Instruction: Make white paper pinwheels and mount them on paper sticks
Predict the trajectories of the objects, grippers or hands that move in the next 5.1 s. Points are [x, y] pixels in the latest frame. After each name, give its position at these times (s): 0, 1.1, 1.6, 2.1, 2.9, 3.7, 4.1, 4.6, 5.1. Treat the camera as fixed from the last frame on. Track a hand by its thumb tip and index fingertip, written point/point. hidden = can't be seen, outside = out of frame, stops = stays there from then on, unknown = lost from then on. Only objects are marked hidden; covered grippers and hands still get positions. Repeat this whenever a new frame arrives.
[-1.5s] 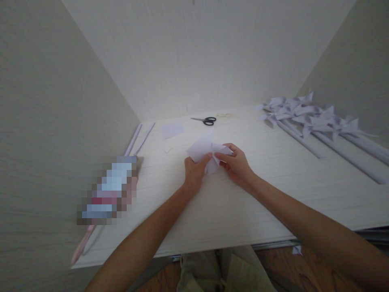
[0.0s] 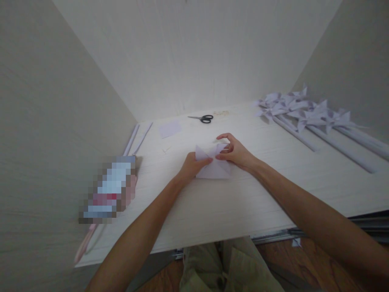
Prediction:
white paper pinwheel head: [213, 161] [207, 155] [206, 154] [206, 154] [206, 154] [210, 154] [213, 168] [215, 174] [214, 164]
left hand: [214, 159]/[213, 157] [208, 153]/[207, 153] [208, 154]/[208, 157] [208, 154]/[208, 157] [208, 154]/[209, 158] [211, 157]/[209, 162] [210, 156]/[212, 163] [215, 170]/[215, 173] [212, 161]/[212, 164]
right hand: [216, 158]/[218, 140] [213, 156]/[213, 159] [212, 155]/[214, 159] [213, 154]/[216, 159] [213, 154]/[216, 159] [214, 156]/[224, 145] [218, 165]/[221, 149] [219, 171]/[219, 151] [215, 162]/[217, 147]

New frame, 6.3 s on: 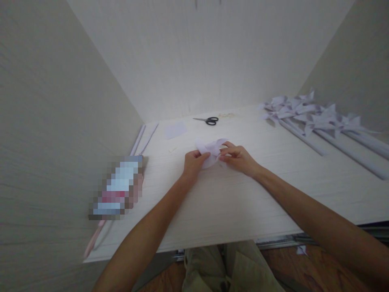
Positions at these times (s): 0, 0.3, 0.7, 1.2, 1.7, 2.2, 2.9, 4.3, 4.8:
left hand: [210, 153]/[211, 153] [213, 154]/[213, 156] [214, 155]/[214, 157] [214, 155]/[214, 160] [213, 156]/[213, 159] [215, 156]/[215, 157] [216, 159]/[216, 161] [218, 154]/[202, 144] [216, 154]/[202, 145]
right hand: [219, 159]/[217, 159] [218, 158]/[217, 158] [218, 156]/[218, 158] [218, 156]/[218, 158] [217, 156]/[218, 158] [217, 156]/[218, 158] [220, 158]/[226, 144] [221, 153]/[232, 142] [220, 154]/[230, 143]

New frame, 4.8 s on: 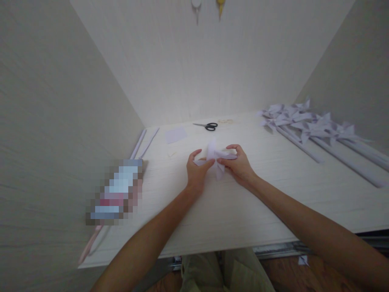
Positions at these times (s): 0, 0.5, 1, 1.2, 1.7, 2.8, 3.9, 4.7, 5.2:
white paper pinwheel head: [216, 158] [212, 157] [209, 174] [207, 176] [203, 179] [207, 152] [209, 156] stops
wooden toothpick: [173, 154] [173, 154] [173, 154] [173, 154] [173, 156] [214, 157] stops
left hand: [215, 160]/[201, 151] [209, 158]/[201, 148] [204, 176]/[212, 156] [202, 180]/[212, 160] [199, 186]/[212, 165] [205, 155]/[195, 149] [208, 156]/[198, 149] [209, 157]/[207, 153] [210, 157]/[208, 154]
right hand: [218, 160]/[229, 149] [228, 152]/[229, 147] [195, 153]/[197, 153] [181, 151]/[181, 151] [174, 157]/[174, 157] [217, 158]/[217, 156] [218, 159]/[216, 161] [220, 159]/[217, 162] [220, 161]/[215, 165]

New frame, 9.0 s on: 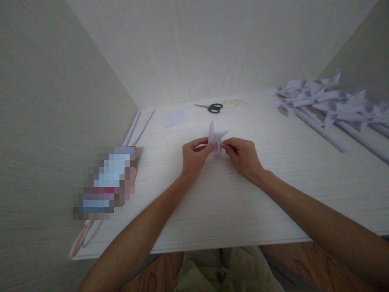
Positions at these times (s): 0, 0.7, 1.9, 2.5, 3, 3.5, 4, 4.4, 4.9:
left hand: [215, 144]/[214, 139] [214, 146]/[209, 135] [213, 146]/[206, 134] [212, 146]/[205, 135] [213, 145]/[204, 135] [213, 145]/[204, 133] [213, 145]/[203, 133] [212, 144]/[200, 129] [214, 144]/[200, 130]

